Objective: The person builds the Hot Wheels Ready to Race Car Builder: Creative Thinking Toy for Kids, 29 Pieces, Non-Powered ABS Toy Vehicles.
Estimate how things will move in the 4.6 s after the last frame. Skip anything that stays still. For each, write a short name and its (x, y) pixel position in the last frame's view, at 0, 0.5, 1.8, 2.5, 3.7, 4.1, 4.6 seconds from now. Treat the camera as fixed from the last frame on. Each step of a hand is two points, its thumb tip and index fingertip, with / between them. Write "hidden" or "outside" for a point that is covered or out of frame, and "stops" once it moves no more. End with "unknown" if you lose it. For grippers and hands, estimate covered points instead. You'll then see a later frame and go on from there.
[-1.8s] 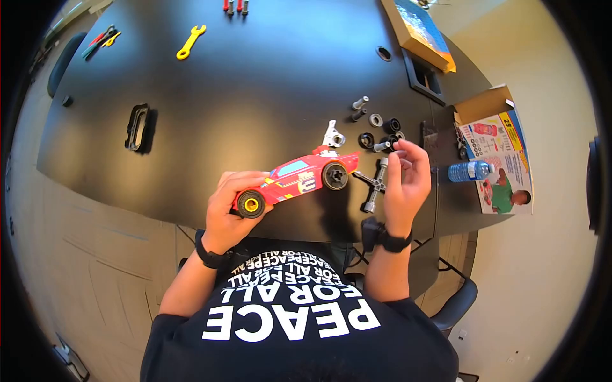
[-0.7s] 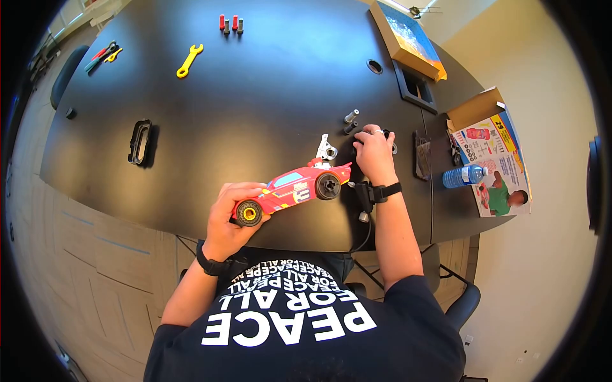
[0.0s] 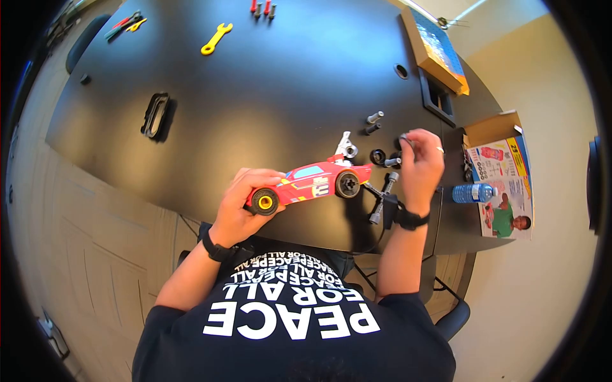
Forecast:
gray wheel rim: (405, 139) (271, 208) (267, 201) stops
gray bolt: (392, 162) (392, 162) (392, 162) (392, 162) (270, 200) stops
right hand: (402, 139)/(409, 134) (275, 205)/(269, 193) (265, 215)/(265, 190) (402, 185)/(406, 178) (266, 212)/(261, 174) (372, 175)/(376, 160) (399, 202)/(401, 189)

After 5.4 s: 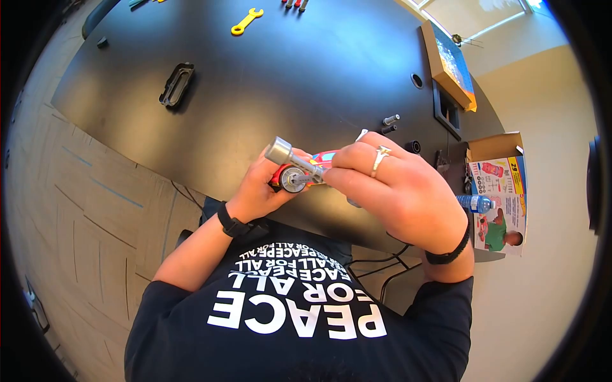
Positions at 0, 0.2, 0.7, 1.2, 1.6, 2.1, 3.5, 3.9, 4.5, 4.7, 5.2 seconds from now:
red toy race car: (323, 162) (313, 164) (301, 168) (300, 173) (331, 170) (331, 170) (327, 191) (314, 201) (298, 181) (285, 163) (304, 166)
gray cross wrench: (317, 175) (313, 178) (309, 174) (305, 169) (425, 179) (395, 205) (398, 195) stops
gray wheel rim: (293, 179) (292, 179) (290, 177) (290, 180) (290, 180) (286, 178) (301, 220) (317, 254) hidden hidden hidden
gray bolt: (294, 179) (296, 179) (294, 179) (292, 179) (291, 179) (289, 178) (306, 222) (322, 255) hidden hidden hidden
left hand: (303, 184)/(306, 159) (301, 184)/(302, 160) (300, 182)/(303, 158) (300, 187)/(304, 162) (307, 188)/(307, 158) (304, 187)/(305, 156) (301, 207)/(300, 167) (292, 214)/(303, 183) (274, 179)/(287, 166) (266, 169)/(285, 158) (287, 182)/(303, 170)
right hand: (355, 191)/(336, 170) (331, 189)/(333, 174) (294, 181)/(326, 155) (309, 181)/(319, 161) (431, 183)/(434, 167) (399, 209)/(401, 203) (343, 201)/(340, 173) (331, 206)/(333, 187) (357, 187)/(368, 164) (361, 195)/(378, 171) (333, 199)/(345, 172)

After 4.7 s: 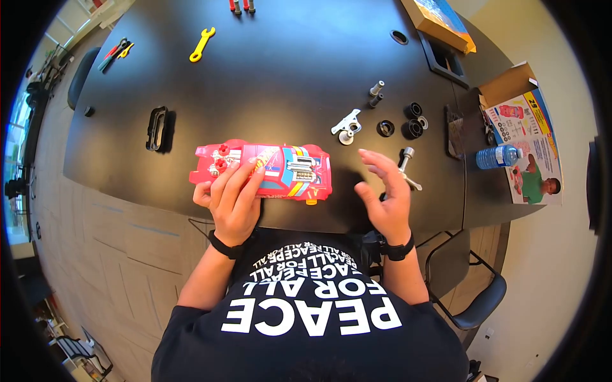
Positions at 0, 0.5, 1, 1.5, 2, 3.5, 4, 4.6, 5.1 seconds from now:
red toy race car: (265, 172) (286, 169) (295, 169) (299, 172) (279, 158) (311, 164) (315, 168) stops
black tire: (412, 130) (412, 130) (412, 130) (412, 130) (419, 127) (287, 192) (288, 197) stops
black wheel rim: (385, 128) (385, 128) (385, 128) (385, 128) (385, 128) (385, 128) (397, 124) (360, 187) (345, 180)
left hand: (250, 182)/(260, 168) (273, 189)/(284, 174) (276, 195)/(288, 169) (278, 190)/(285, 143) (258, 183)/(248, 136) (283, 196)/(276, 164) (283, 200)/(281, 167) stops
right hand: (353, 184)/(365, 153) (329, 193)/(330, 163) (404, 141)/(414, 122) (403, 136)/(411, 123) (426, 123)/(422, 111) (397, 139)/(405, 119) (397, 122)/(395, 106) (356, 177)/(353, 164) (341, 170)/(344, 154)

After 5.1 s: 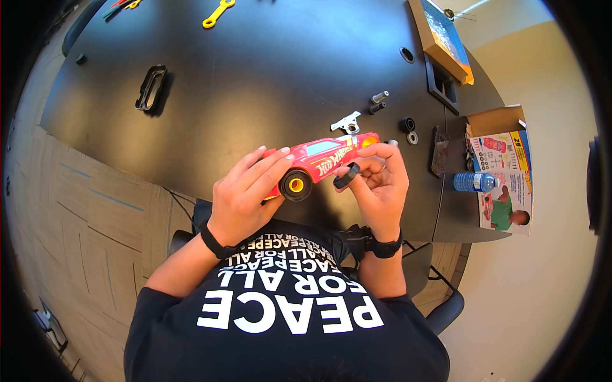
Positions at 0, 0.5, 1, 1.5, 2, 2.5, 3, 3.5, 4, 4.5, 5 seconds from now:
black tire: (295, 185) (297, 184) (292, 185) (292, 185) (289, 186) (292, 182) (287, 180) (279, 180) (289, 181) stops
black wheel rim: (347, 176) (321, 185) (296, 186) (296, 186) (290, 186) (293, 182) (286, 180) (278, 180) (288, 182) (292, 182) (293, 179)
black bolt: (378, 107) (378, 107) (378, 107) (378, 107) (378, 107) (378, 107) (378, 107) (378, 107) (357, 160) (304, 192) (307, 190)
left hand: (280, 186)/(291, 154) (280, 186)/(289, 155) (279, 185)/(289, 153) (279, 187)/(290, 153) (280, 187)/(288, 155) (282, 186)/(286, 151) (277, 185)/(282, 152) (267, 183)/(278, 149) (274, 181)/(285, 149) (273, 185)/(288, 150) (279, 183)/(285, 149)
right hand: (346, 166)/(352, 151) (321, 178)/(325, 164) (303, 181)/(300, 167) (304, 180)/(302, 166) (296, 188)/(292, 167) (289, 194)/(294, 164) (402, 161)/(407, 151) (376, 127)/(377, 105) (359, 168)/(349, 150) (318, 195)/(316, 159) (299, 184)/(304, 177)

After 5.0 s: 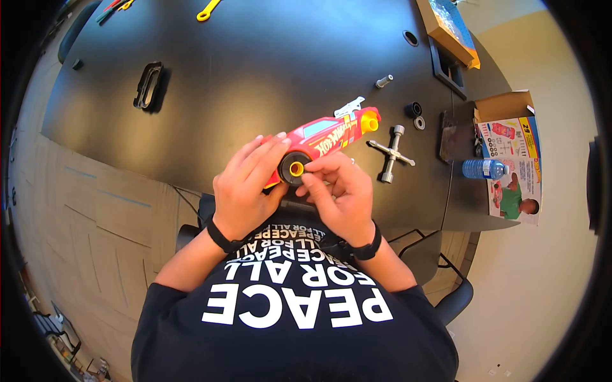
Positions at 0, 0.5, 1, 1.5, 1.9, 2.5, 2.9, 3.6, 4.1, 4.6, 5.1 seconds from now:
red toy race car: (321, 142) (322, 131) (323, 135) (327, 136) (327, 140) (327, 138) (326, 140) (326, 142) (325, 140) (326, 140) (289, 130)
gray cross wrench: (392, 154) (392, 154) (392, 154) (392, 154) (392, 154) (418, 146) (339, 165) (316, 175) (321, 174) (364, 175) (400, 163)
black tire: (295, 169) (296, 155) (299, 159) (301, 163) (299, 164) (302, 163) (304, 164) (307, 164) (307, 165) (302, 163) (241, 145)
black wheel rim: (295, 169) (296, 155) (300, 159) (301, 163) (299, 164) (303, 163) (304, 164) (307, 164) (307, 165) (302, 163) (240, 145)
black bolt: (309, 181) (312, 178) (316, 176) (307, 167) (301, 164) (305, 163) (309, 163) (300, 170) (305, 169) (304, 163) (239, 145)
left hand: (281, 174)/(285, 139) (284, 163)/(287, 127) (287, 166)/(289, 130) (284, 166)/(296, 134) (282, 168)/(293, 135) (286, 167)/(295, 132) (287, 169)/(296, 134) (289, 169)/(298, 133) (287, 169)/(300, 133) (286, 169)/(297, 134) (239, 155)/(252, 108)
right hand: (302, 174)/(306, 166) (298, 211)/(292, 198) (313, 178)/(314, 162) (310, 173)/(309, 153) (404, 160)/(408, 145) (427, 149)/(432, 138) (380, 175)/(361, 159) (330, 192)/(347, 168) (316, 196)/(348, 161) (370, 178)/(384, 164) (404, 164)/(405, 167)

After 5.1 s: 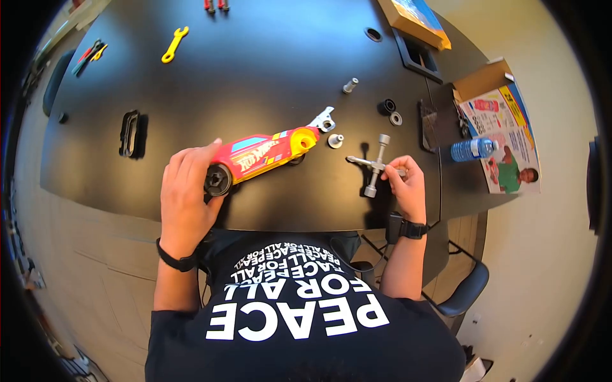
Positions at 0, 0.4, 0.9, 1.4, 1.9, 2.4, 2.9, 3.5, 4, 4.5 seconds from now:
red toy race car: (258, 157) (263, 158) (260, 164) (268, 166) (266, 166) (266, 166) (269, 167) stops
black tire: (217, 180) (223, 177) (230, 184) (232, 190) stops
black tire: (386, 107) (386, 107) (377, 105) (313, 163) (311, 162) (310, 163) (312, 164) stops
gray wheel rim: (396, 118) (396, 118) (396, 118) (396, 118) (396, 118) (388, 124) (323, 171) (317, 168) stops
left hand: (218, 188)/(218, 144) (219, 187)/(232, 143) (224, 185)/(230, 153) (227, 188)/(237, 147) stops
right hand: (386, 164)/(388, 166) (394, 124)/(402, 112) (374, 110)/(379, 96) (311, 177)/(315, 141) (398, 124)/(402, 101) (387, 119)/(387, 107) (324, 164)/(320, 151) (321, 155)/(310, 153) (318, 157)/(307, 147) (324, 167)/(320, 143)

